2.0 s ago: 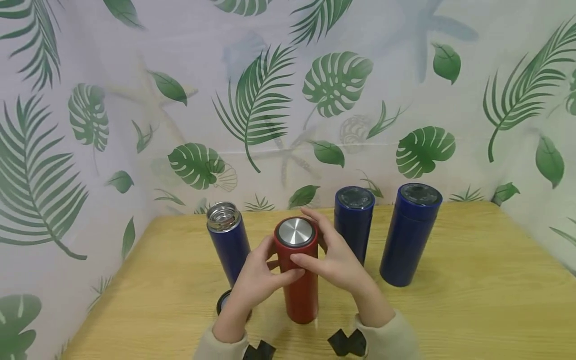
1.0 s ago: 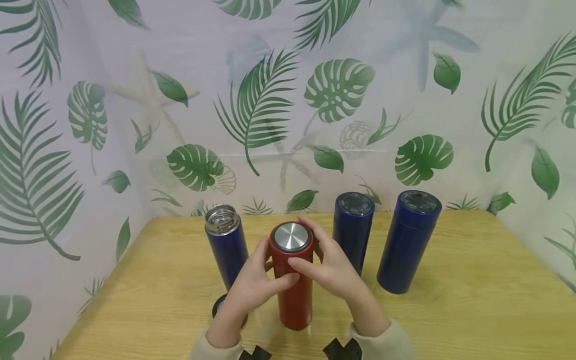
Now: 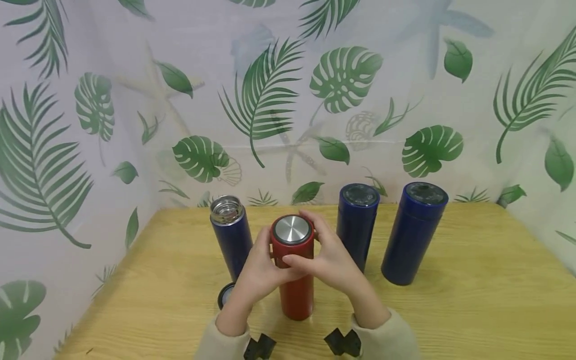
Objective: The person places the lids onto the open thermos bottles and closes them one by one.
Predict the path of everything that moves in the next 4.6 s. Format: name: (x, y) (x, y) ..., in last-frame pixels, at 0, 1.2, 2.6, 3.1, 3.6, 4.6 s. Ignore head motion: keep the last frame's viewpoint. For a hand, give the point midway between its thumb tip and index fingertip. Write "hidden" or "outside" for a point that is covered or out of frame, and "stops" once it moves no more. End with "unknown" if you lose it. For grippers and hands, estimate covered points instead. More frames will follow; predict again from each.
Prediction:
red thermos bottle: (296, 285) (294, 287) (294, 266) (294, 262) (294, 256) (295, 251)
red lid with silver top: (292, 234) (290, 236) (291, 218) (291, 214) (291, 208) (292, 205)
left hand: (305, 239) (303, 241) (301, 231) (303, 238) (301, 235) (292, 242)
right hand: (301, 227) (300, 229) (319, 220) (323, 224) (325, 225) (320, 232)

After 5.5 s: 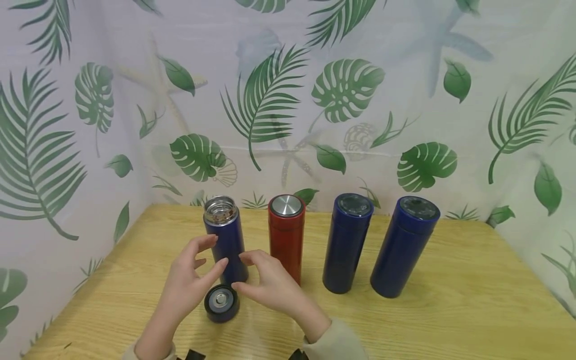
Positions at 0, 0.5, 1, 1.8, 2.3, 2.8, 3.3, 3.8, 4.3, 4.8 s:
blue thermos bottle: (226, 241) (226, 241) (226, 241) (226, 241) (226, 241) (227, 242) (227, 243) (240, 260) (265, 277) (286, 281)
blue lid with black top: (221, 303) (221, 303) (217, 305) (226, 322) (243, 317) (285, 307) (310, 295) (319, 283) (328, 269) (338, 262)
right hand: (250, 263) (237, 278) (228, 288) (243, 310) (257, 305) (292, 296) (314, 285) (324, 271) (332, 260) (343, 255)

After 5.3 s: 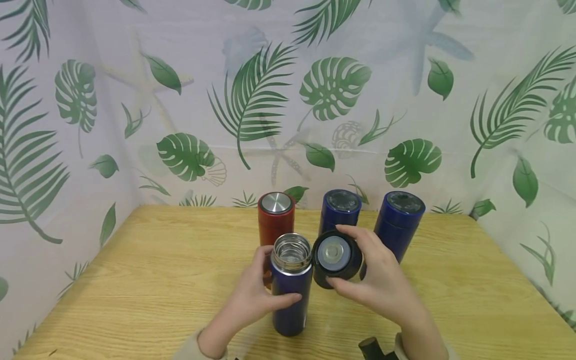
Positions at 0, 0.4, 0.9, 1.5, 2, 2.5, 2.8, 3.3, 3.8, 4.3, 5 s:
blue thermos bottle: (291, 285) (295, 288) (296, 290) (296, 297) stops
blue lid with black top: (336, 256) (339, 251) (317, 243) (300, 249) (300, 253) stops
right hand: (338, 248) (336, 244) (327, 236) (310, 241) (308, 246) (312, 243) (307, 246) (309, 243) (306, 244) (312, 241) (307, 246)

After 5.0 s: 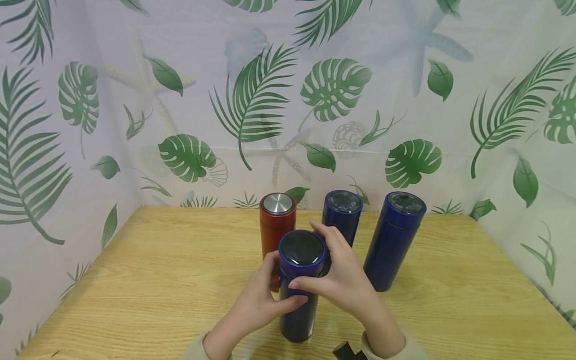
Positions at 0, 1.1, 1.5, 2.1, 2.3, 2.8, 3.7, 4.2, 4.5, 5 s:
right hand: (309, 246) (310, 243) (312, 240) (311, 247) (312, 245) (314, 245) (313, 241) (317, 245) (320, 243) (313, 245)

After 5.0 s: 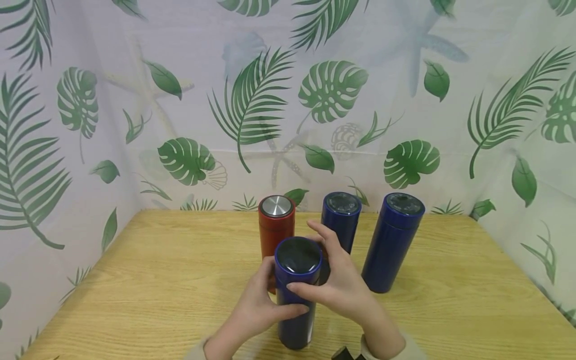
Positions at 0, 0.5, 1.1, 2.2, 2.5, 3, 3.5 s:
blue thermos bottle: (296, 306) (296, 305) (294, 305) (263, 291) (241, 277) (225, 261) (223, 258)
blue lid with black top: (298, 261) (298, 260) (296, 260) (258, 247) (233, 232) (218, 219) (212, 214)
left hand: (307, 272) (306, 270) (306, 271) (275, 252) (253, 242) (237, 232) (231, 230)
right hand: (307, 248) (309, 245) (307, 247) (301, 248) (298, 251) (294, 253) (293, 254)

